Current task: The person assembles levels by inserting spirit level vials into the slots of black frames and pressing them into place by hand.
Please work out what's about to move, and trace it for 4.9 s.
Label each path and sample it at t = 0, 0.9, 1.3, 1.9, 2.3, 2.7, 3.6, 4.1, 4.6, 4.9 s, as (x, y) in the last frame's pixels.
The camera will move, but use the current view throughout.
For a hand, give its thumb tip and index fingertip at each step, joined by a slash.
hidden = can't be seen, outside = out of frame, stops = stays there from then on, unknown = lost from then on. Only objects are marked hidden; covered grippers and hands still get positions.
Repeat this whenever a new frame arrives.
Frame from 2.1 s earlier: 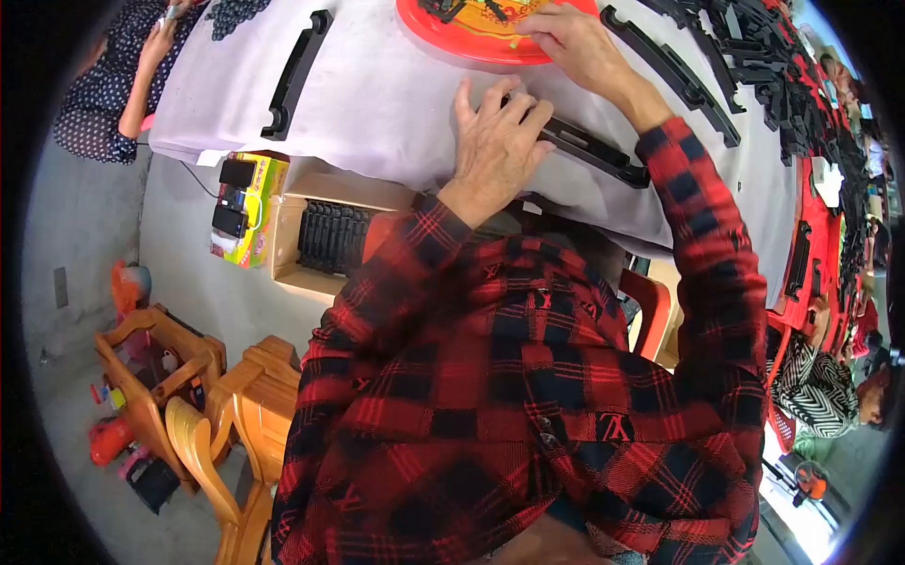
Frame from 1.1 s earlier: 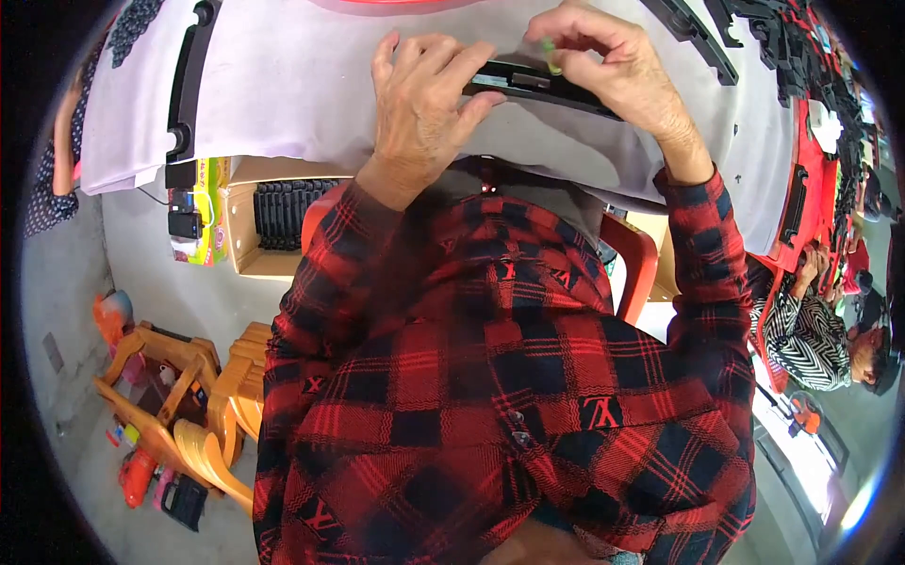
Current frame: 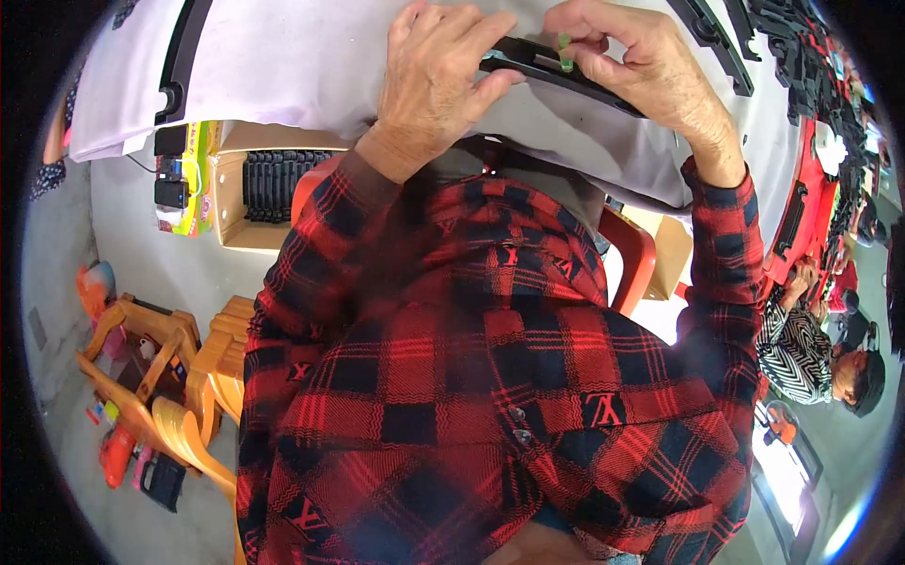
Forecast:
black plastic level frame: (546, 64) (538, 60) (543, 63) (545, 65) (575, 68) (558, 64) (563, 63) (560, 63) (558, 62) (548, 60)
left hand: (516, 69)/(515, 15) (518, 70)/(523, 14) (508, 67)/(520, 22) (512, 68)/(528, 28) (531, 70)/(536, 23) (520, 72)/(525, 23) (508, 74)/(519, 26) (523, 70)/(529, 23) (521, 71)/(524, 22) (503, 68)/(508, 26)
right hand: (582, 60)/(566, 40) (576, 79)/(556, 65) (584, 78)/(565, 67) (573, 58)/(574, 58) (620, 39)/(611, 36) (615, 87)/(613, 78) (581, 99)/(584, 65) (574, 104)/(582, 62) (570, 104)/(586, 63) (551, 100)/(577, 79)

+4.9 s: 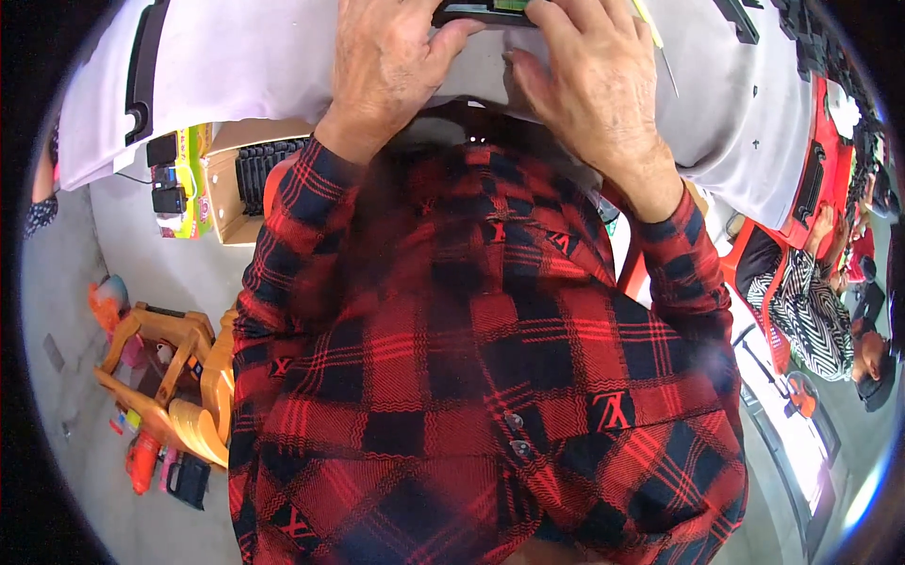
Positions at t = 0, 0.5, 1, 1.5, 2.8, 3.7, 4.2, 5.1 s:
green spirit level vial: (513, 4) (522, 2) (522, 2) (532, 3) hidden hidden (517, 4) (517, 4)
small yellow-handled screwdriver: (656, 38) (645, 23) (637, 15) (663, 37) outside outside outside outside
left hand: (463, 26)/outside (468, 18)/outside (522, 26)/outside (494, 22)/outside (533, 19)/outside (525, 22)/(550, 4) (505, 23)/outside (508, 27)/outside
right hand: (516, 50)/(539, 21) (556, 38)/(562, 13) (641, 21)/(646, 17) (670, 15)/outside outside outside outside outside

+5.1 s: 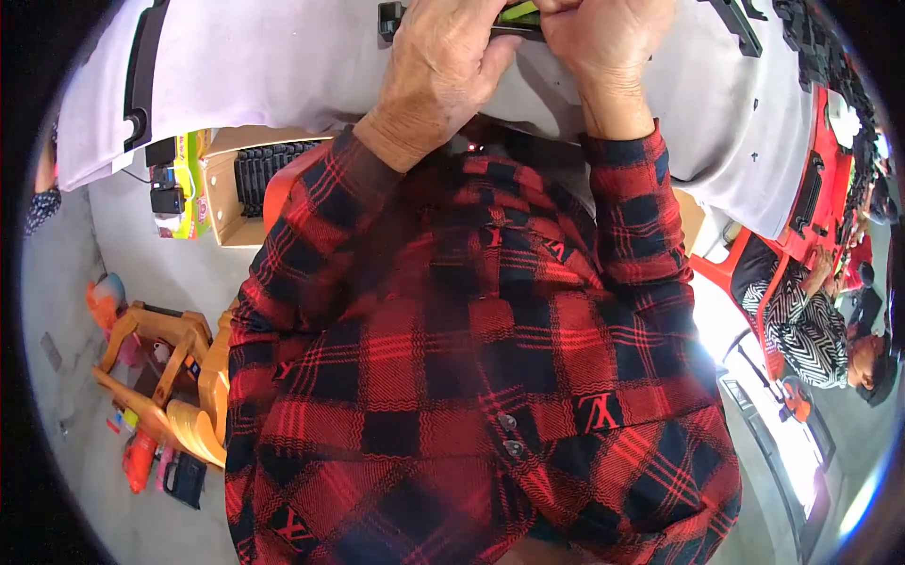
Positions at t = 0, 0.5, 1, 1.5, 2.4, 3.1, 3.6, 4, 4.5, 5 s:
small yellow-handled screwdriver: (526, 8) (522, 8) (697, 51) (662, 37) (563, 11) (560, 12) hidden hidden hidden hidden
left hand: (508, 41)/outside (506, 36)/outside (524, 41)/outside (464, 29)/outside (518, 41)/outside (518, 38)/outside (448, 23)/outside (367, 0)/outside (383, 5)/outside (388, 1)/outside

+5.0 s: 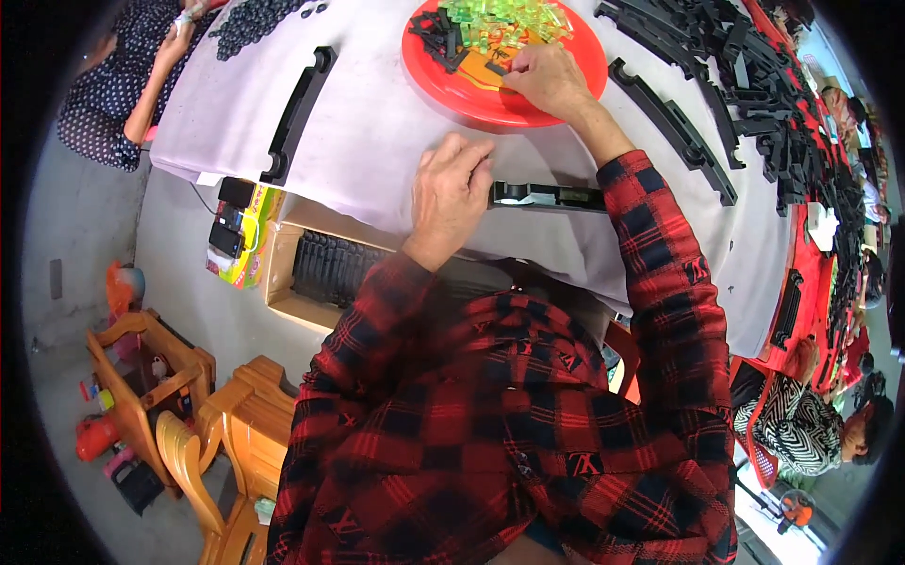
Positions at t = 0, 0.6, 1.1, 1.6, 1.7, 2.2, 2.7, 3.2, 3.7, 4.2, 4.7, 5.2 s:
small black vial cover: (496, 68) hidden hidden hidden hidden hidden hidden (557, 175) (585, 196) (588, 193) (574, 192) (576, 193)
left hand: (487, 165)/(489, 150) (458, 152)/(460, 138) (457, 148)/(459, 133) (457, 147)/(458, 132) (456, 148)/(458, 133) (451, 145)/(452, 129) (477, 117)/(485, 109) (537, 165)/(543, 159) (572, 191)/(575, 182) (546, 206)/(561, 167) (549, 204)/(560, 169) (547, 212)/(563, 177)
right hand: (504, 76)/(515, 71) (493, 86)/(493, 80) (493, 85)/(491, 75) (493, 92)/(489, 80) (494, 91)/(489, 78) (491, 93)/(485, 86) (510, 148)/(514, 142) (563, 163)/(564, 156) (593, 191)/(590, 191) (609, 190)/(607, 200) (593, 187)/(593, 201) (595, 191)/(598, 200)

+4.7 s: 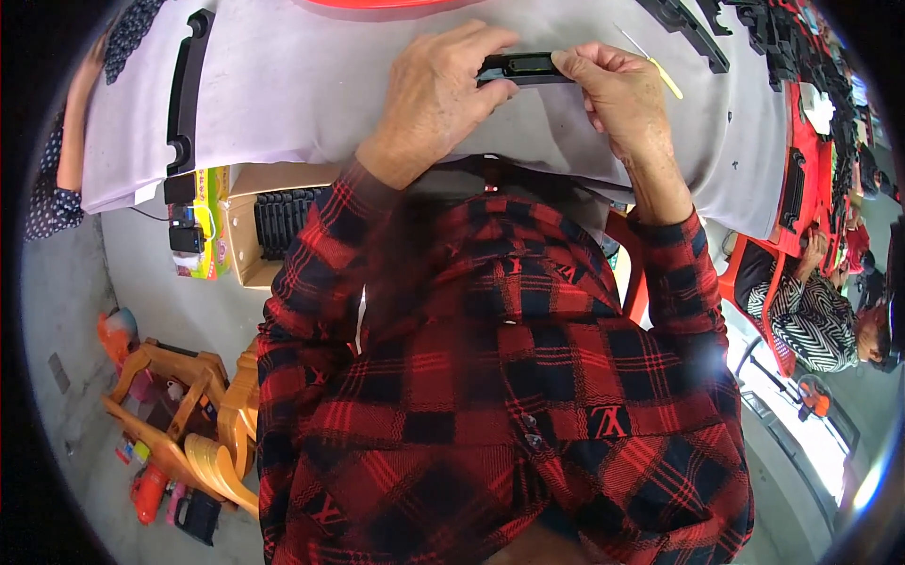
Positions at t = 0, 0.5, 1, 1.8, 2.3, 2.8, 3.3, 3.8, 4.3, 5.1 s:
small yellow-handled screwdriver: (658, 68) (658, 68) (658, 68) (658, 68) (658, 68) (658, 68) (658, 68) (655, 66) (699, 47) (628, 34)
left hand: (502, 82)/(507, 39) (502, 91)/(513, 46) (500, 96)/(517, 75) (496, 97)/(524, 72) (499, 98)/(526, 71) (505, 94)/(535, 64) (498, 95)/(528, 69) (497, 96)/(540, 70) (507, 92)/(544, 71) (507, 92)/(553, 69)
right hand: (555, 53)/(557, 70) (558, 58)/(564, 69) (560, 57)/(564, 66) (562, 63)/(553, 64) (550, 96)/(554, 64) (546, 103)/(541, 63) (617, 80)/(617, 56) (657, 74)/(654, 58) (707, 46)/(701, 44) (669, 12)/(656, 16)

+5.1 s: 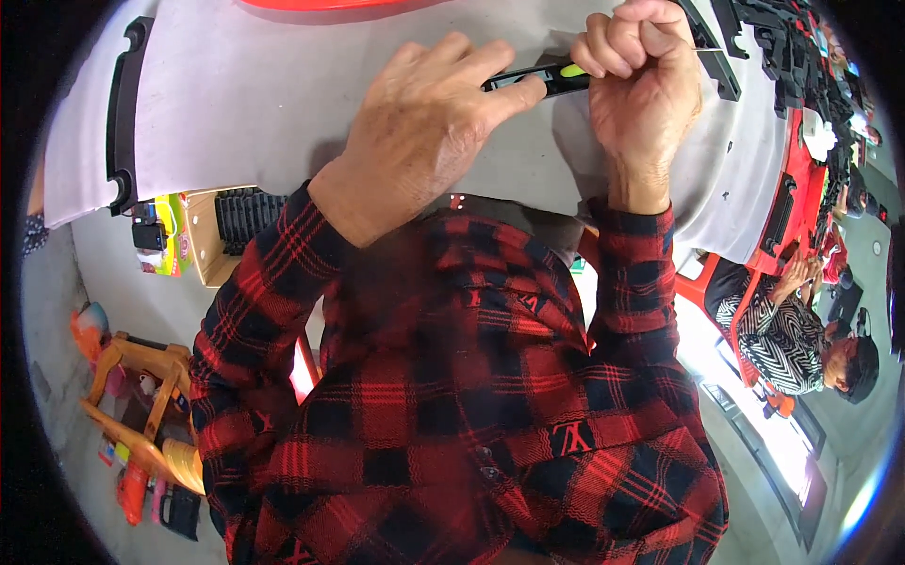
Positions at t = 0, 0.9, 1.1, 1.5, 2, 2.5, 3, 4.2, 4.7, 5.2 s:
black plastic level frame: (520, 83) (515, 86) (511, 85) (506, 79) (509, 76) (511, 80) (507, 78) (484, 88) stops
small yellow-handled screwdriver: (636, 58) (615, 50) (610, 51) (581, 69) (644, 91) hidden hidden hidden hidden (649, 66)
small black vial cover: (523, 79) (515, 82) (511, 81) (512, 74) (526, 71) (524, 75) (521, 73) (495, 84) (493, 81) (488, 80)
left hand: (478, 109)/(536, 85) (488, 112)/(521, 93) (483, 110)/(520, 92) (486, 109)/(526, 79) (477, 107)/(518, 78) (476, 107)/(518, 84) (479, 108)/(520, 79) (456, 113)/(480, 88) stops
right hand: (691, 36)/(678, 42) outside/(617, 43) outside/(597, 46) (697, 4)/(648, 45) (736, 28)/(682, 38) (631, 25)/(636, 48) (604, 30)/(612, 15) (526, 72)/(532, 66) (524, 70)/(531, 63) (509, 74)/(521, 64)

